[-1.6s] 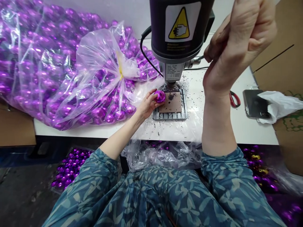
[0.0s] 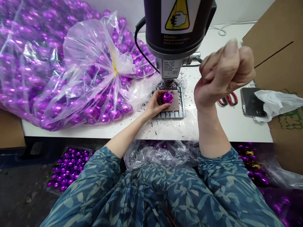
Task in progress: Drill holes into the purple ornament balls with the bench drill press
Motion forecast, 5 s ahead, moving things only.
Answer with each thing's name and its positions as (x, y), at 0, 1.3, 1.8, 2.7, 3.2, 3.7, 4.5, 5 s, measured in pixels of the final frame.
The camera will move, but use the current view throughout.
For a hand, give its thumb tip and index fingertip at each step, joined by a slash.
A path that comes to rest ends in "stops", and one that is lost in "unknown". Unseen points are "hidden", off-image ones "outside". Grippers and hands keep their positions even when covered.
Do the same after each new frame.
purple ornament ball: (168, 98) (156, 147) hidden hidden hidden hidden hidden hidden
purple ornament ball: hidden hidden hidden (144, 89) (157, 93) (165, 94) (168, 97) (168, 98)
drill press feed lever: (199, 60) (202, 50) (202, 49) (201, 50) (200, 53) (201, 53) (198, 58) (197, 62)
left hand: (171, 105)/(166, 93) (155, 154)/(158, 145) (137, 93)/(143, 92) (135, 79)/(145, 85) (156, 92)/(154, 87) (166, 99)/(161, 91) (170, 105)/(166, 93) (170, 104)/(166, 93)
right hand: (232, 46)/(213, 74) outside outside/(240, 1) outside/(240, 8) outside/(228, 10) outside (248, 24)/(216, 63) (220, 61)/(214, 83)

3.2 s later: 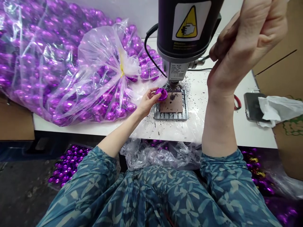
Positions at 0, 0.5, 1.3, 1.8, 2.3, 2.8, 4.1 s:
purple ornament ball: (161, 95) (169, 96) (172, 99) (172, 100) (172, 99) (160, 151) hidden
drill press feed lever: (206, 58) (207, 58) (204, 63) (203, 66) (204, 65) (205, 59) (205, 56)
left hand: (161, 94)/(159, 89) (170, 101)/(166, 93) (174, 106)/(170, 95) (174, 106)/(171, 95) (174, 106)/(170, 95) (162, 155)/(162, 144) (147, 80)/(150, 72)
right hand: outside/(232, 23) outside/(229, 9) (248, 35)/(220, 68) (224, 65)/(218, 86) (230, 54)/(219, 83) outside/(231, 43) outside/(237, 43)

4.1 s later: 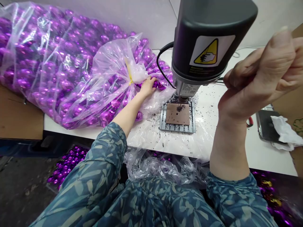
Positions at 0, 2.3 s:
purple ornament ball: (155, 84) (247, 193)
left hand: (155, 89)/(158, 82) (256, 196)/(252, 188)

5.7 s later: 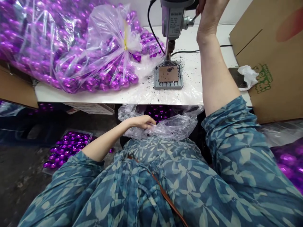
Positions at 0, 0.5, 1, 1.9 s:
large tied bag of purple balls: (78, 44) (78, 44) (78, 44) (72, 34)
open clear plastic bag: (162, 125) (161, 122) (162, 117) (175, 95)
left hand: (153, 130)/(153, 131) (153, 131)/(152, 133) (157, 132)/(156, 131) (139, 58)/(139, 54)

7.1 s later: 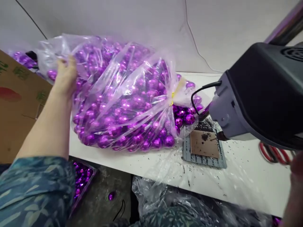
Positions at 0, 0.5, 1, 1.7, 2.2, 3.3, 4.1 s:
purple ornament ball: hidden hidden hidden (163, 131) (176, 142) (191, 142) (196, 137)
large tied bag of purple balls: (121, 96) (112, 92) (108, 96) stops
drill press feed lever: hidden hidden outside (299, 146) (299, 143) outside outside
left hand: (74, 50)/(71, 56) (128, 123)/(119, 107) (146, 121)/(144, 107) (154, 140)/(159, 140) (169, 153)/(176, 145) (189, 137)/(193, 134) (200, 140)/(194, 130)

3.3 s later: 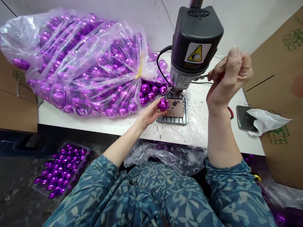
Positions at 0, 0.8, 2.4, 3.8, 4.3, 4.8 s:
purple ornament ball: (163, 105) (170, 103) (174, 105) (139, 168) (170, 169) hidden
left hand: (161, 99)/(164, 98) (171, 104)/(168, 98) (176, 111)/(173, 101) (147, 162)/(144, 164) (172, 170)/(174, 173) (163, 154)/(163, 148)
right hand: (239, 48)/(227, 72) (239, 51)/(225, 75) (219, 78)/(212, 99) unknown

